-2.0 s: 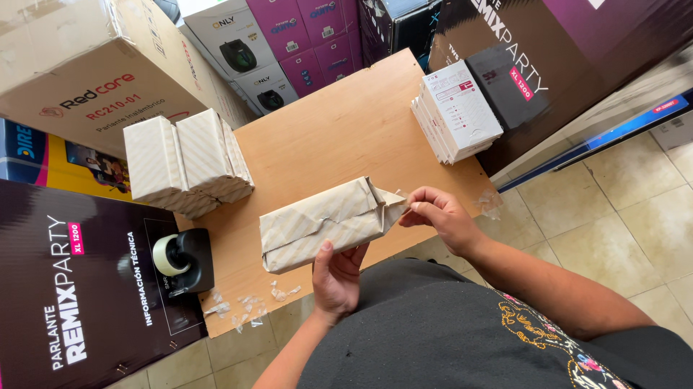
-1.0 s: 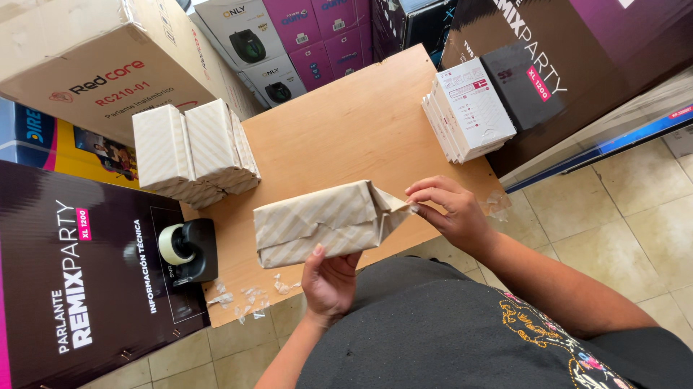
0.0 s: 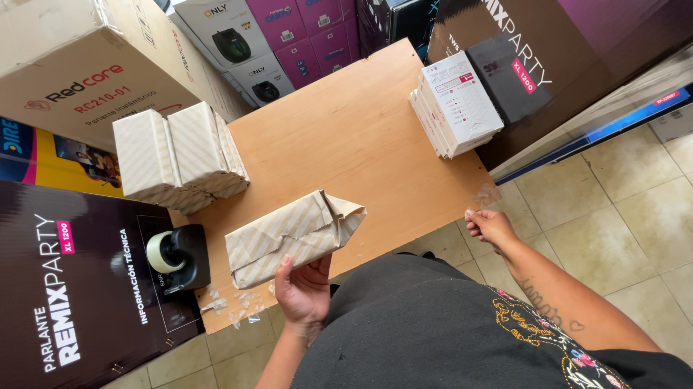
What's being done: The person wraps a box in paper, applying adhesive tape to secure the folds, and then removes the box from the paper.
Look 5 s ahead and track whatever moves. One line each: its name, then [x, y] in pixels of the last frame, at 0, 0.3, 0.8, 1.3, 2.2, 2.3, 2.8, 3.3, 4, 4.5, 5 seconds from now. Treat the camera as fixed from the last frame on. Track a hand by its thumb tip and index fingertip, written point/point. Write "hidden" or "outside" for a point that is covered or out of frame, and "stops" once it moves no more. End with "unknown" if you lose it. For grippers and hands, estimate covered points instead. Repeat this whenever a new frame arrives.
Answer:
box wrapped in striped beige paper: [285, 239] [286, 241] [297, 238] [313, 238] [324, 229] [319, 232] [325, 227] [328, 232] [325, 236] [331, 236] [338, 232]
left hand: [289, 259]/[296, 238] [291, 261]/[298, 239] [303, 259]/[308, 237] [320, 254]/[321, 246] [336, 245]/[321, 229] [336, 244]/[321, 227] [332, 241]/[322, 219] [332, 239]/[325, 220] [331, 243]/[324, 223] [335, 247]/[328, 226] [332, 240]/[327, 221]
right hand: [470, 212]/[468, 220] [467, 212]/[466, 221] [466, 211]/[466, 218] [446, 232]/[448, 233] [339, 228]/[310, 236] [342, 229]/[301, 240] [331, 220]/[302, 243] [330, 207]/[326, 227] [333, 232]/[332, 234] [332, 232]/[339, 230] [333, 231]/[339, 232]

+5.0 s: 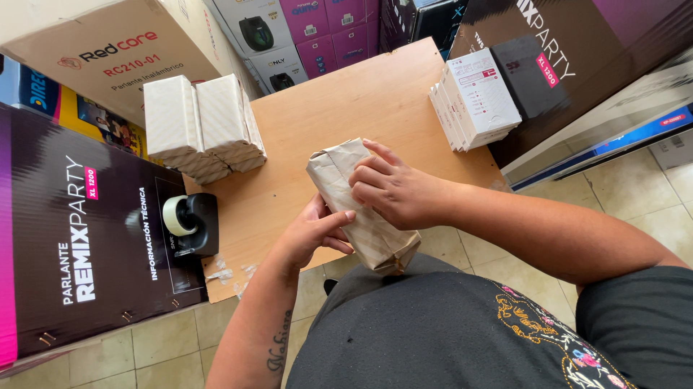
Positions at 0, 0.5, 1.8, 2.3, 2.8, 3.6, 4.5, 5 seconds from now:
box wrapped in striped beige paper: [362, 203] [363, 199] [362, 190] [346, 165] [333, 167] [341, 169] [322, 180] [327, 181]
clear tape strip with torn paper: hidden hidden [380, 196] [384, 179] [369, 181] [374, 165] [454, 193] [465, 218]
left hand: [354, 212]/[348, 198] [356, 209]/[348, 195] [348, 201]/[346, 192] [360, 194]/[340, 175] [356, 188]/[340, 172] [361, 191]/[342, 172] [338, 201]/[321, 190] [343, 201]/[325, 189]
right hand: [361, 197]/[366, 199] [357, 200]/[363, 196] [384, 199]/[385, 199] [379, 190]/[381, 188] [367, 203]/[368, 199] [364, 190]/[370, 164] [462, 192]/[465, 185] [469, 218]/[476, 217]

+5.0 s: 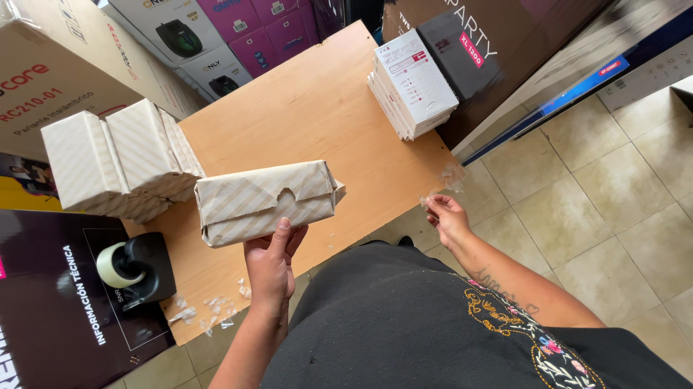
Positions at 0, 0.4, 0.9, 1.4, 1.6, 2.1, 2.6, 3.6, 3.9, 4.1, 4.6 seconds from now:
box wrapped in striped beige paper: [266, 202] [266, 202] [270, 202] [270, 207] [271, 209] [263, 212] [263, 211] [326, 212] [329, 221] stops
left hand: [287, 221]/[268, 209] [287, 220]/[268, 210] [287, 221]/[267, 211] [287, 226]/[269, 216] [287, 229]/[269, 220] [280, 231]/[262, 223] [279, 230]/[261, 222] [326, 241]/[304, 231] [332, 262]/[302, 236] [309, 260]/[277, 224] [317, 259]/[301, 246]
right hand: [429, 201]/[437, 198] [425, 201]/[440, 204] [429, 217]/[435, 212] [418, 219]/[408, 214] [409, 224]/[403, 216] [405, 217]/[402, 216] [405, 213]/[401, 211] [361, 215]/[354, 174] [348, 232]/[339, 198] [347, 233]/[343, 202] [347, 230]/[343, 209]

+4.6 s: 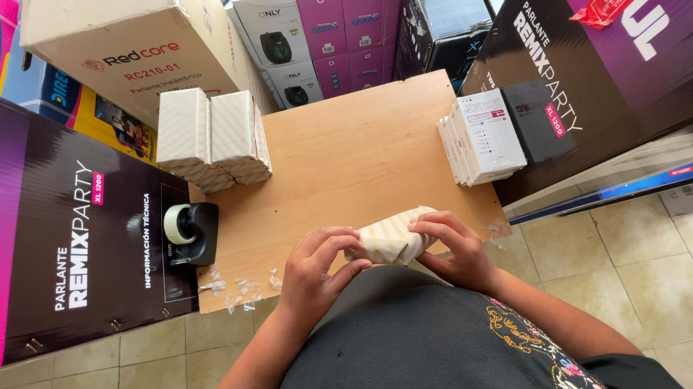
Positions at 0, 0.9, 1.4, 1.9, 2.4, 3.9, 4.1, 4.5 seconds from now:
box wrapped in striped beige paper: [392, 238] [408, 237] [411, 236] [410, 231] [415, 224] [409, 233] stops
left hand: [374, 265]/[365, 249] [380, 263]/[371, 249] [371, 251]/[367, 250] [371, 252]/[364, 255] [372, 260]/[366, 262] [314, 260]/[307, 263] [295, 275]/[289, 276] [292, 269]/[287, 268]
right hand: [404, 247]/[408, 227] [415, 250]/[420, 232] [416, 248]/[420, 234] [415, 243]/[419, 232] [418, 237]/[422, 225] [423, 244]/[429, 210] stops

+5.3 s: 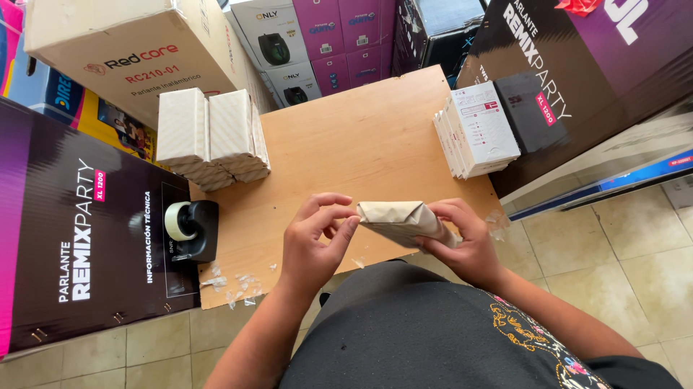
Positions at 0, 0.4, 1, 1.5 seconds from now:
left hand: [358, 217]/[359, 215] [373, 229]/[369, 222] [379, 238]/[371, 235] [383, 239]/[374, 236]
right hand: [413, 239]/[423, 209] [415, 235]/[426, 213] [408, 240]/[420, 219] [403, 251]/[418, 224]

